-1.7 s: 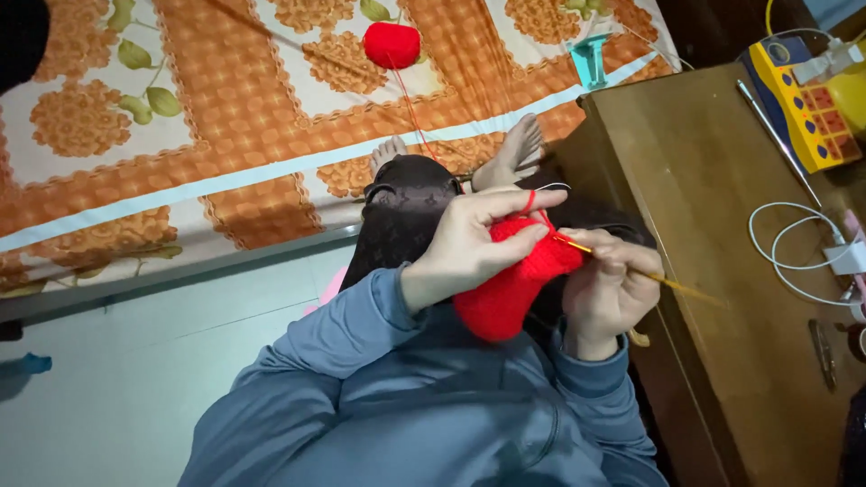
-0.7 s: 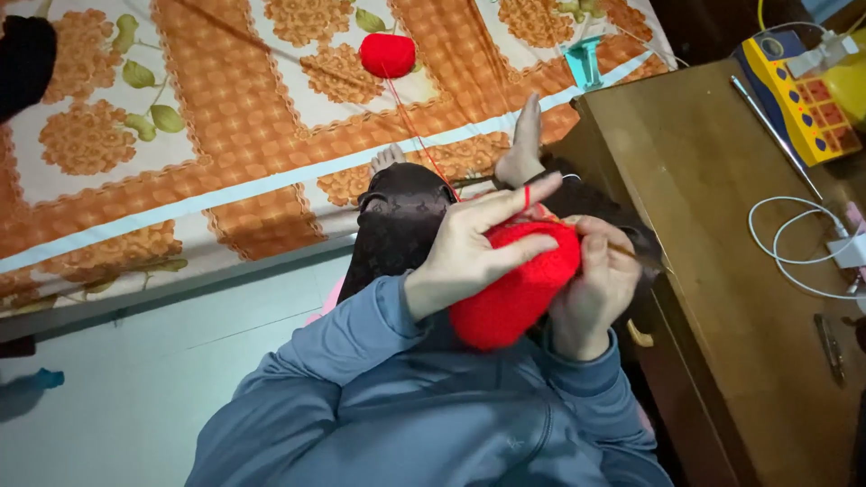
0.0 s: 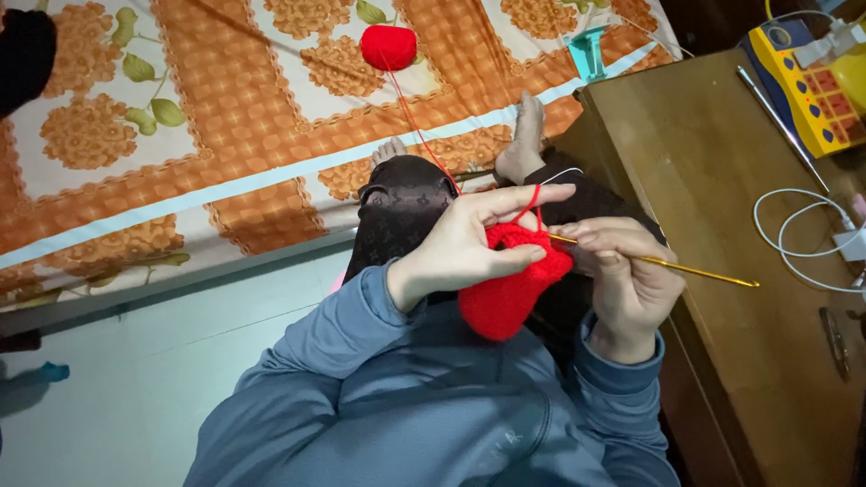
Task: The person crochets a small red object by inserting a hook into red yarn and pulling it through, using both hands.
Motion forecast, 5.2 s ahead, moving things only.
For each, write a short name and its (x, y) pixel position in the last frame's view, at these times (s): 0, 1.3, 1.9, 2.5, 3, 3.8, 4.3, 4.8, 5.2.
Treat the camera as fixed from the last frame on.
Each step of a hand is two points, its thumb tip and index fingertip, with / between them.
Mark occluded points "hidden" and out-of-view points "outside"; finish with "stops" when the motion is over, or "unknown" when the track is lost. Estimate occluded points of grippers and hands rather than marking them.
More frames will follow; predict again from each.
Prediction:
gold crochet hook: (649, 260) (615, 240) (623, 233) (647, 244) (652, 246) (626, 294) (630, 232) (635, 237) (646, 248)
left hand: (542, 255)/(562, 188) (566, 249)/(576, 186) (543, 238)/(559, 170) (539, 231)/(548, 168) (540, 231)/(551, 170) (538, 229)/(547, 171) (535, 238)/(544, 173) stops
right hand: (599, 252)/(582, 245) (579, 235)/(571, 236) (600, 234)/(583, 239) (620, 240)/(596, 244) (625, 240)/(606, 243) (579, 264)/(570, 250) (624, 228)/(601, 232) (620, 236)/(596, 240) (619, 245)/(598, 247)

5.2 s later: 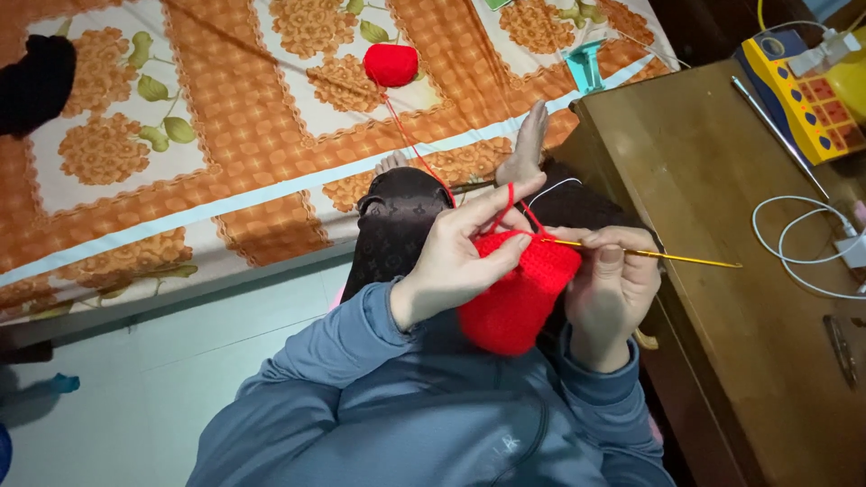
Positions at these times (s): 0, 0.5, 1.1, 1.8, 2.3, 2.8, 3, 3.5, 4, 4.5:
red crocheted piece: (517, 296) (518, 291) (519, 293) (508, 288) (514, 296) (516, 292) (520, 296) (505, 293) (498, 292) (511, 297)
gold crochet hook: (641, 253) (615, 297) (591, 290) (640, 280) (609, 253) (606, 250) (616, 261) (638, 263) (631, 246) (602, 246)
left hand: (531, 246)/(538, 184) (533, 237)/(546, 184) (542, 239)/(536, 174) (535, 239)/(545, 196) (542, 245)/(563, 233) (552, 256)/(546, 181) (550, 255)/(550, 180) (531, 250)/(549, 182) (525, 254)/(552, 204) (558, 262)/(562, 199)
right hand: (615, 250)/(595, 253) (567, 260)/(556, 250) (561, 266)/(558, 247) (618, 279)/(595, 268) (585, 242)/(573, 241) (597, 244)/(579, 244) (579, 251)/(572, 241) (606, 255)/(586, 249) (621, 246)/(595, 246) (569, 240)/(558, 241)

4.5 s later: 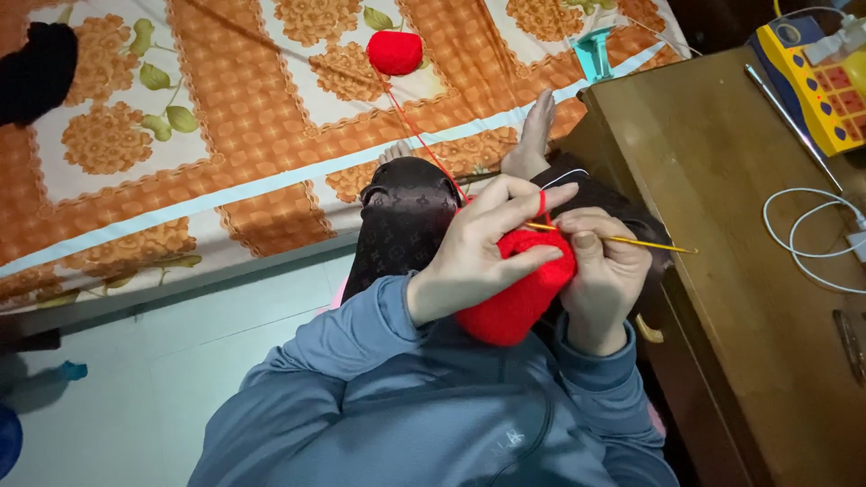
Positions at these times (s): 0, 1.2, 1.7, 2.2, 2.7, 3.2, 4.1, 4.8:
gold crochet hook: (612, 238) (657, 245) (662, 254) (643, 281) (603, 295) (652, 275) (608, 221) (646, 256)
left hand: (565, 254)/(570, 189) (544, 231)/(559, 172) (544, 232)/(555, 169) (542, 231)/(559, 177) (546, 236)/(544, 171) (545, 236)/(555, 185) (546, 227)/(552, 190) (538, 242)/(552, 177)
right hand: (577, 231)/(565, 232) (631, 244)/(607, 243) (629, 247)/(609, 247) (583, 243)/(574, 243) (573, 265)/(568, 246) (632, 273)/(610, 265) (609, 219)/(589, 213) (616, 250)/(593, 244)

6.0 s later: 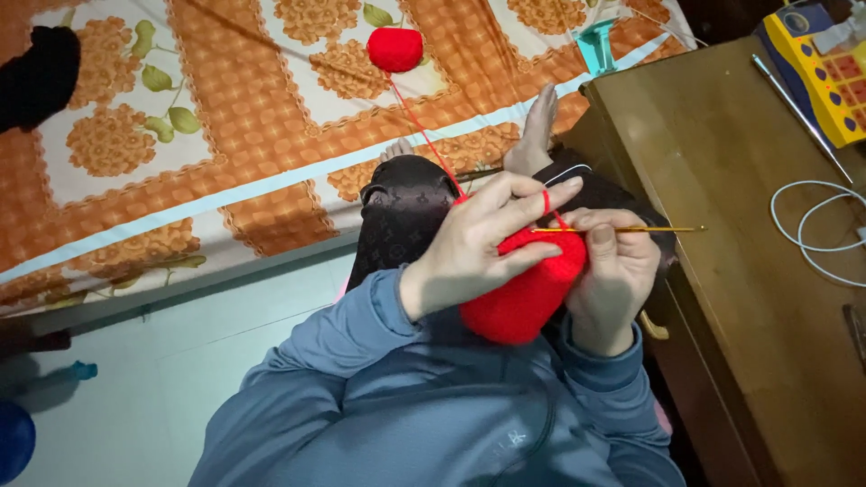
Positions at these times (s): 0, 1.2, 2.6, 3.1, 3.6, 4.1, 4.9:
gold crochet hook: (618, 230) (659, 240) (655, 261) (627, 261) (614, 223) (617, 239) (650, 266)
left hand: (563, 249)/(573, 184) (538, 231)/(551, 181) (538, 225)/(551, 199) (544, 228)/(560, 199) (547, 231)/(566, 214) (565, 259)/(567, 198) (540, 247)/(561, 197)
right hand: (601, 227)/(583, 233) (637, 238)/(616, 242) (644, 262)/(617, 256) (586, 239)/(582, 236) (601, 217)/(586, 211) (608, 234)/(589, 232) (623, 255)/(600, 246)

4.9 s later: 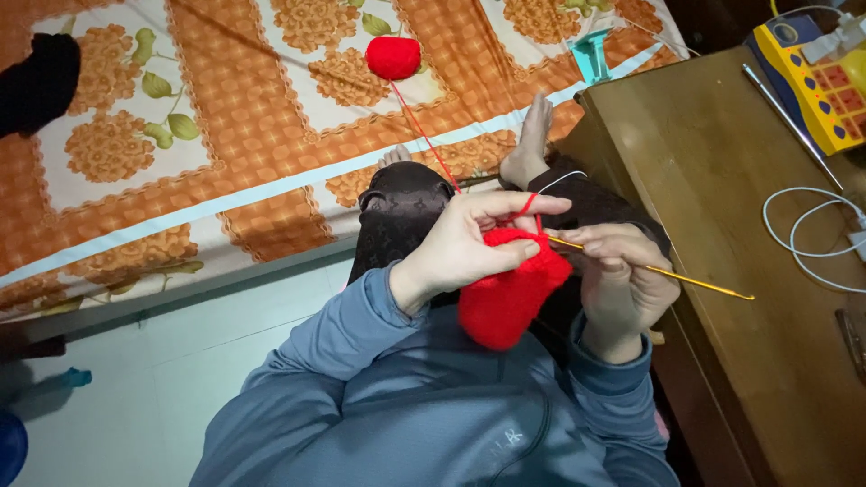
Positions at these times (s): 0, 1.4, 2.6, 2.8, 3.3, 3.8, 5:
red crocheted piece: (510, 289) (533, 291) stops
gold crochet hook: (647, 268) (618, 231) (641, 244) (647, 242) (657, 253) (648, 262) (644, 248)
left hand: (539, 249)/(559, 200) (541, 247)/(567, 226) (536, 242)/(554, 200) stops
right hand: (621, 257)/(598, 249) (607, 229)/(587, 236) (621, 243)/(598, 247) (621, 242)/(603, 247) (627, 248)/(608, 251) (621, 253)/(602, 254) (618, 249)/(601, 250)

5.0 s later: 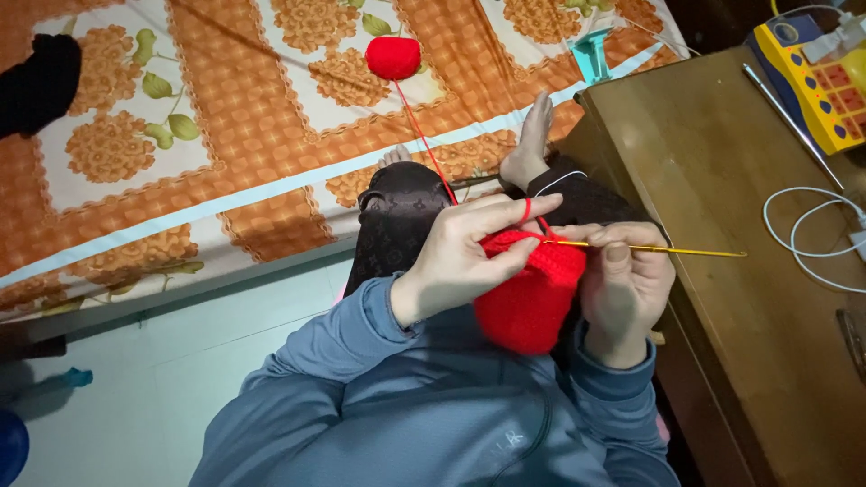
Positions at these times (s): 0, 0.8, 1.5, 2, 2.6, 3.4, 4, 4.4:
red crocheted piece: (528, 294) (528, 290) (522, 279) (523, 292) (523, 290) (547, 304) (556, 322) (533, 292)
gold crochet hook: (644, 248) (650, 261) (597, 289) (616, 296) (629, 250) (659, 254) (674, 277) (648, 250)
left hand: (534, 241)/(553, 199) (532, 233)/(551, 198) (540, 230)/(546, 196) (544, 237)/(552, 193) (541, 236)/(556, 209) (506, 274)/(516, 278) (558, 317)/(573, 276) (554, 238)/(559, 190)
right hand: (618, 249)/(601, 250) (609, 244)/(596, 251) (560, 258)/(555, 240) (585, 281)/(574, 253) (615, 245)/(594, 246) (637, 255)/(617, 258) (664, 277)/(638, 271) (629, 244)/(606, 240)

